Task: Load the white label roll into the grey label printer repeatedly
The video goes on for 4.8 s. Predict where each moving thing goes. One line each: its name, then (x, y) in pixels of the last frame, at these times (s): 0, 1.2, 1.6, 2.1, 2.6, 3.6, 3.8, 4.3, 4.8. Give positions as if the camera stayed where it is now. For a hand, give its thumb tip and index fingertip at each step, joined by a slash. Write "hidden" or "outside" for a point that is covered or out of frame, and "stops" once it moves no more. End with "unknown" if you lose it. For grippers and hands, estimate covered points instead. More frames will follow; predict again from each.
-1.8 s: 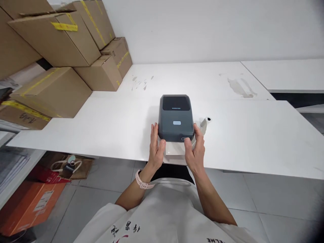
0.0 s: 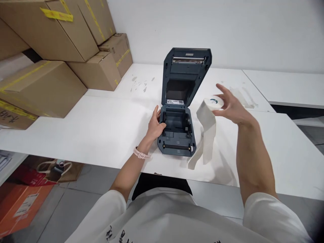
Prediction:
grey label printer: (177, 118) (178, 119) (177, 119) (177, 119) (178, 120) (179, 129) (179, 130) (179, 129) (182, 125)
large white label roll: (213, 107) (203, 112) stops
left hand: (164, 125)/(158, 105) (165, 125)/(158, 106) (167, 126)/(161, 107) (170, 125)/(162, 107) (176, 147)/(160, 124) (171, 140)/(159, 126) (164, 150)/(160, 147) (178, 157)/(178, 166) (149, 123)/(153, 131)
right hand: (208, 113)/(217, 85) (175, 123)/(170, 117) (177, 149)/(172, 141) (178, 150)/(171, 143) (228, 73)/(234, 56) (188, 149)/(184, 133) (188, 149)/(186, 132) (183, 145)/(179, 134) (191, 143)/(205, 116)

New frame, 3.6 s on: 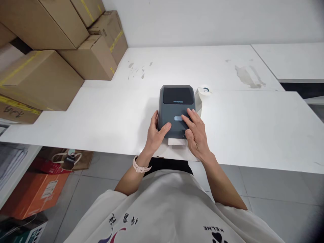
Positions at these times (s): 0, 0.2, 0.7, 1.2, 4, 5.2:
grey label printer: (177, 112) (176, 113) (176, 112) (178, 106) (174, 101) (174, 102)
large white label roll: (204, 93) (204, 93) (204, 93) (204, 93) (174, 106) (174, 107)
left hand: (170, 124)/(158, 112) (163, 134)/(160, 132) (176, 140)/(177, 149) (146, 108)/(151, 116) (164, 112)/(159, 92) (185, 148)/(187, 132)
right hand: (186, 131)/(182, 115) (186, 131)/(184, 114) (181, 128)/(177, 117) (188, 123)/(201, 94) (171, 127)/(166, 115) (232, 14)/(220, 13)

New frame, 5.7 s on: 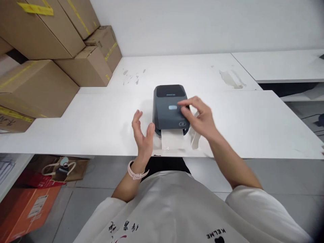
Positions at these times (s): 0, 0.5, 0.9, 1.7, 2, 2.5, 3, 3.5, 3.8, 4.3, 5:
grey label printer: (171, 109) (170, 110) (170, 110) (170, 112) (170, 112) (170, 112) (169, 100) (170, 97) (171, 105) stops
large white label roll: (168, 107) (168, 107) (168, 107) (168, 107) (168, 107) (168, 107) (168, 107) (165, 105) (175, 97) (189, 90) (189, 91)
small white label roll: (200, 111) (200, 111) (200, 111) (200, 111) (200, 111) (200, 111) (200, 111) (200, 111) (200, 111) (200, 111) (174, 100)
left hand: (154, 123)/(145, 113) (166, 120)/(162, 113) (166, 120)/(163, 115) (171, 140)/(167, 150) (164, 138)/(163, 149) (153, 127)/(151, 116) (159, 108)/(153, 95) (158, 112)/(157, 99) stops
right hand: (186, 104)/(179, 101) (180, 118)/(181, 110) (179, 119)/(184, 110) (172, 113)/(185, 99) (173, 113)/(186, 100) (188, 124)/(189, 110) (185, 44)/(195, 21) (165, 112)/(158, 101) (178, 108)/(166, 90) (189, 96)/(188, 84) (176, 104)/(168, 98)

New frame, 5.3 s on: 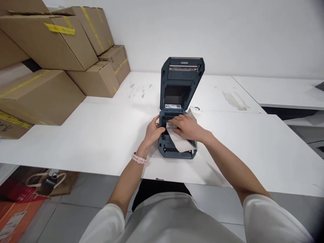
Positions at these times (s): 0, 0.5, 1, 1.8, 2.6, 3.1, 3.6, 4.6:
grey label printer: (177, 118) (174, 121) (175, 120) (175, 121) (178, 131) (178, 131) (179, 130) (178, 133)
left hand: (163, 130)/(161, 116) (165, 129)/(160, 116) (167, 128)/(161, 116) (169, 126)/(161, 116) (160, 121)/(154, 113) (171, 136)/(167, 126) (165, 143)/(158, 137) (153, 120)/(156, 131)
right hand: (174, 129)/(168, 124) (175, 151)/(169, 144) (179, 152)/(173, 145) (185, 144)/(181, 132) (194, 134)/(189, 125) unknown

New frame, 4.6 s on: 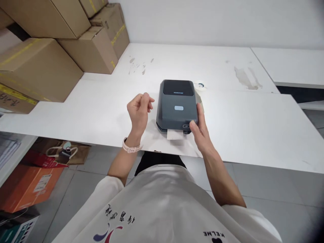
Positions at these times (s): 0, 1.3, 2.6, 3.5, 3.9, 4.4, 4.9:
grey label printer: (177, 107) (176, 93) (176, 95) (173, 94) (173, 94) (176, 89) (177, 96)
large white label roll: (200, 88) (200, 88) hidden (175, 100) stops
small white label roll: hidden (172, 104) (212, 105) stops
left hand: (151, 90)/(154, 103) (165, 105)/(160, 81) (166, 104)/(161, 82) (164, 105)/(162, 85) (165, 104)/(163, 84) (176, 135)/(181, 119) (160, 126)/(153, 108)
right hand: (188, 119)/(199, 99) (174, 109)/(167, 106) unknown

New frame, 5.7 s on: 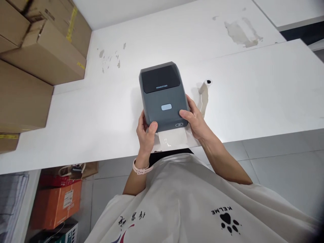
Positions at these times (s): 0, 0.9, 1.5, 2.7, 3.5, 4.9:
grey label printer: (164, 97) (164, 97) (164, 99) (162, 83) (162, 89) (162, 89)
large white label roll: hidden hidden hidden (157, 94) (195, 65) (182, 70)
small white label roll: (207, 84) (207, 84) (207, 84) (207, 84) (207, 84) (159, 99)
left hand: (156, 120)/(150, 109) (142, 132)/(148, 134) (135, 124)/(143, 108) (152, 101)/(133, 77) (152, 102)/(134, 78) (154, 102)/(139, 80)
right hand: (180, 108)/(182, 91) (165, 107)/(181, 67) (187, 111)/(188, 83) (157, 104)/(143, 82) (194, 73)/(191, 55) (167, 127)/(157, 119)

